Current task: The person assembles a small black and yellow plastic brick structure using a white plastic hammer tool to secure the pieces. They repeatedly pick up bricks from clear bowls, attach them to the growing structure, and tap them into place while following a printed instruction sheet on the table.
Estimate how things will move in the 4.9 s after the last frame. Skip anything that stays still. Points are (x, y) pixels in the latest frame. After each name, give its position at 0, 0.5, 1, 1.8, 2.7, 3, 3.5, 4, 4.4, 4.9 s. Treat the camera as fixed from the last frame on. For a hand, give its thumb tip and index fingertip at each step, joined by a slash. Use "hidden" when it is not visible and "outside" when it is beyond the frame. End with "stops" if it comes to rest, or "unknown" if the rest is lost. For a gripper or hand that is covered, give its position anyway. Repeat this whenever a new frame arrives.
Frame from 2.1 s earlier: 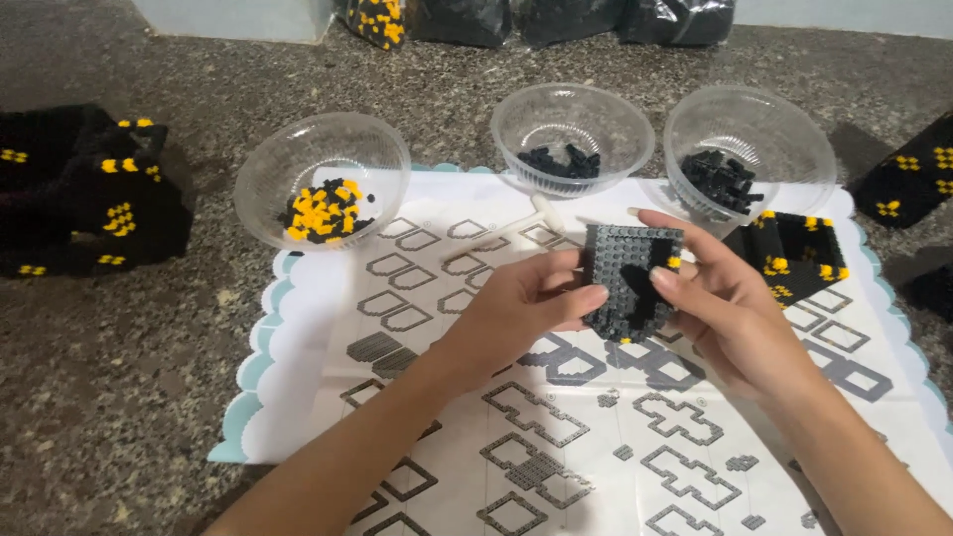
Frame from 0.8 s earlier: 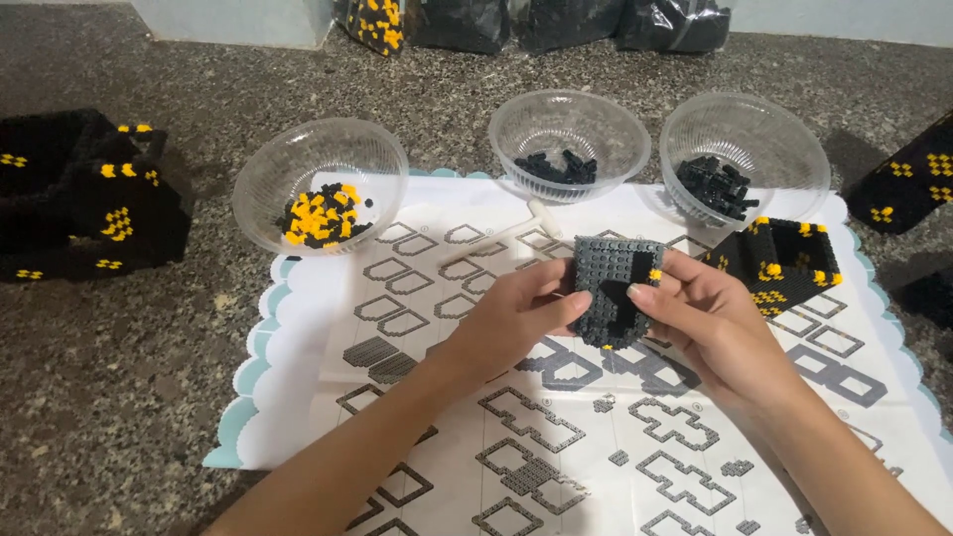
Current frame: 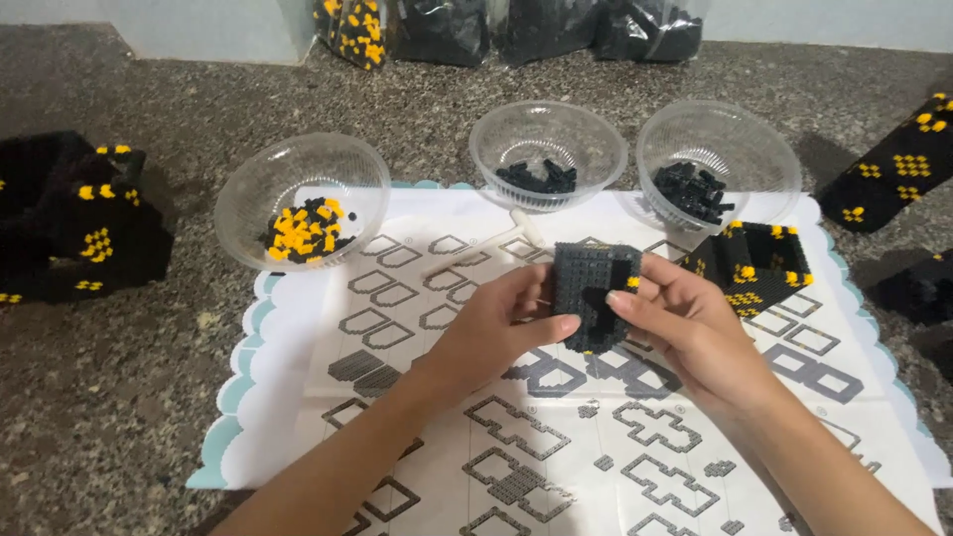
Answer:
small black and yellow brick structure: (596, 296) (583, 299) (469, 240) (479, 246) (483, 251) (493, 253) (564, 278) (572, 300) (569, 300) (562, 305)
tiny black brick: hidden hidden hidden hidden hidden (690, 154) (594, 231) (591, 260) (577, 278) (579, 278)
left hand: (576, 323)/(584, 288) (591, 297)/(573, 275) (434, 217)/(435, 217) (451, 216)/(455, 219) (458, 221)/(437, 229) (468, 226)/(483, 224) (565, 277)/(565, 261) (597, 343)/(562, 247) (586, 336)/(571, 246) (583, 334)/(568, 256)
right hand: (609, 301)/(601, 283) (587, 305)/(580, 279) (570, 121)/(557, 123) (709, 135)/(687, 128) (707, 177)/(677, 191) (696, 145)/(685, 153) (614, 246)/(597, 229) (605, 279)/(597, 258) (595, 291)/(583, 275) (595, 293)/(583, 273)

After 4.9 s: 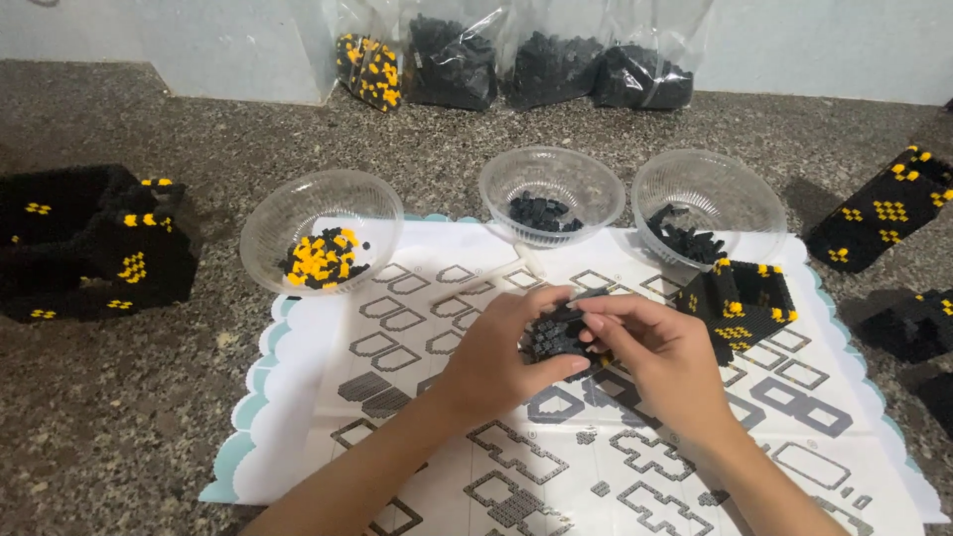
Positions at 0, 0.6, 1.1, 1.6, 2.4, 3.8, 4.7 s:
small black and yellow brick structure: (560, 335) (571, 371) (573, 365) (567, 337) (578, 320) (573, 335) (559, 349)
tiny black brick: (576, 310) (569, 316) (548, 302) (527, 288) (536, 284) (555, 312) (558, 317)
left hand: (579, 363)/(567, 289) (569, 327)/(566, 297) (556, 312)/(554, 293) (528, 294)/(537, 283) (538, 302)/(538, 280) (550, 318)/(561, 305) (549, 319)/(556, 303)
right hand: (591, 324)/(581, 305) (583, 328)/(569, 309) (582, 354)/(569, 317) (568, 389)/(554, 308) (561, 375)/(571, 286) (566, 387)/(570, 280) (586, 387)/(563, 294)

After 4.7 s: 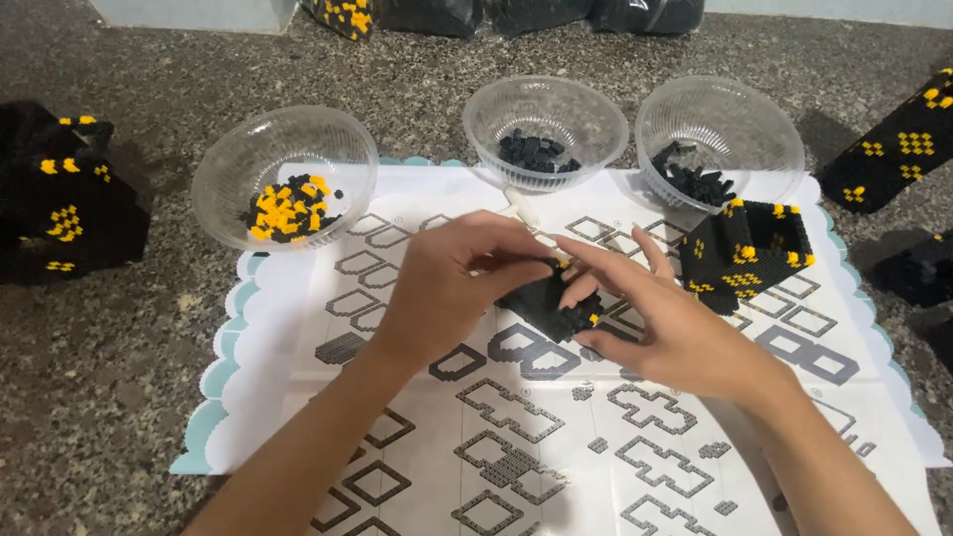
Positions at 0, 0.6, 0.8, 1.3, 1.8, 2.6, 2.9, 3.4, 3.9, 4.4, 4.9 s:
small black and yellow brick structure: (552, 301) (563, 275) (562, 271) (570, 265) (578, 255) (568, 271) stops
white plastic hammer: (497, 214) (497, 214) (497, 214) (497, 214) (497, 214) (497, 214) (476, 201) (545, 276) (427, 187) (416, 213) (419, 213)
tiny black brick: (551, 265) (563, 282) (559, 289) (546, 279) hidden hidden hidden hidden hidden hidden hidden
left hand: (541, 268)/(549, 250) (545, 281)/(560, 273) (545, 285)/(555, 279) (549, 288)/(555, 275) (560, 309)/(577, 298) (467, 234)/(436, 233) (464, 228)/(424, 261) (508, 308)/(447, 313) (421, 220)/(384, 253) (427, 248)/(383, 254) (410, 189)/(414, 213)
right hand: (582, 341)/(557, 240) (554, 333)/(571, 232) (546, 331)/(573, 232) (545, 322)/(578, 227) (574, 312)/(591, 217) (548, 324)/(580, 231) (548, 325)/(583, 226) (548, 323)/(585, 226) (550, 324)/(585, 227) (548, 327)/(583, 230) (546, 333)/(577, 228)

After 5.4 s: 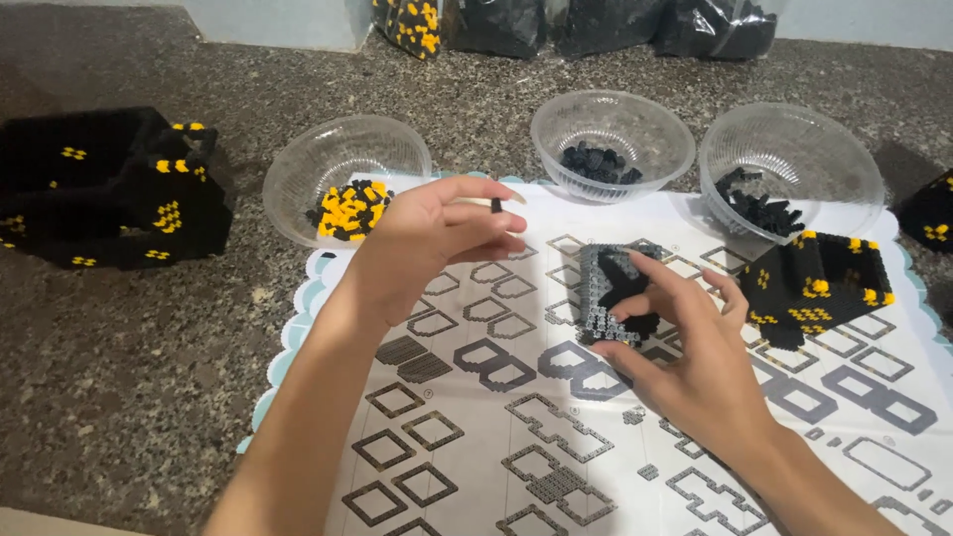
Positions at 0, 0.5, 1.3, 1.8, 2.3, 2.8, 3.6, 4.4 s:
small black and yellow brick structure: (619, 293) (619, 293) (622, 290) (633, 285) (639, 285) (643, 281) (643, 283) (634, 284)
tiny black brick: (496, 205) (599, 274) (611, 306) (616, 304) (615, 304) (623, 307) (626, 308) hidden
left hand: (506, 219)/(510, 199) (598, 290)/(613, 262) (596, 314)/(614, 296) (606, 315)/(624, 288) (608, 310)/(623, 286) (615, 310)/(625, 288) (616, 310)/(626, 286) (615, 306)/(615, 305)
right hand: (594, 357)/(634, 259) (593, 356)/(634, 257) (596, 345)/(632, 261) (600, 341)/(648, 255) (604, 338)/(658, 249) (608, 333)/(659, 248) (610, 333)/(660, 249) (601, 341)/(651, 243)

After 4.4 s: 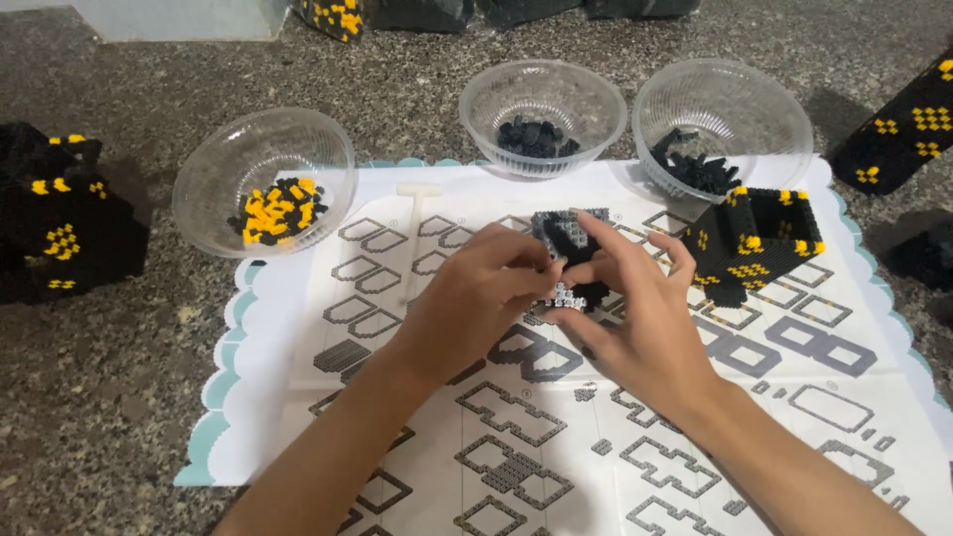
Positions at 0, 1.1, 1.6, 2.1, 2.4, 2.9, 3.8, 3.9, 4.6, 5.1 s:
white plastic hammer: (414, 219) (415, 203) (532, 237) (547, 266) (544, 265) (537, 227) (541, 252) (543, 251) (540, 259) (535, 259)
left hand: (553, 285)/(553, 284) (454, 258)/(417, 240) (491, 236)/(496, 256) (515, 260)/(512, 260) (515, 260)/(512, 261) (498, 232)/(498, 227) (503, 250)/(503, 252) (501, 246)/(500, 243) (500, 252)/(502, 247) (494, 253)/(493, 250)
right hand: (544, 322)/(582, 217) (546, 317)/(579, 218) (546, 316)/(586, 211) (549, 315)/(592, 208) (548, 313)/(591, 208) (551, 298)/(595, 193) (547, 282)/(573, 208) (550, 288)/(578, 207) stops

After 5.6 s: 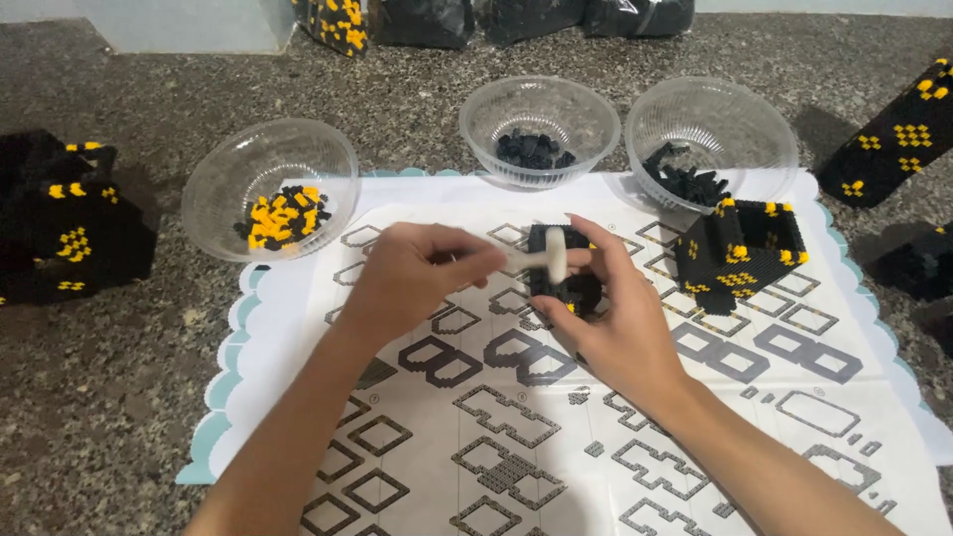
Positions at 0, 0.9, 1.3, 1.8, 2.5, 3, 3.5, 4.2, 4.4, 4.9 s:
white plastic hammer: (533, 259) (517, 229) (522, 231) (564, 285) (552, 290) (532, 255) (535, 260) (542, 271) (538, 278) (533, 257)
left hand: (499, 255)/(498, 257) (481, 232)/(487, 244) (488, 235)/(492, 249) (527, 281)/(529, 277) (522, 286)/(520, 278) (498, 252)/(497, 252) (505, 257)/(503, 255) (511, 267)/(512, 263) (511, 275)/(509, 270) (498, 258)/(499, 256)
right hand: (539, 307)/(575, 219) (542, 320)/(586, 207) (583, 303)/(574, 246) (582, 306)/(580, 234) (570, 318)/(577, 227) (538, 304)/(571, 210) (538, 306)/(572, 216) (541, 322)/(575, 220) stops

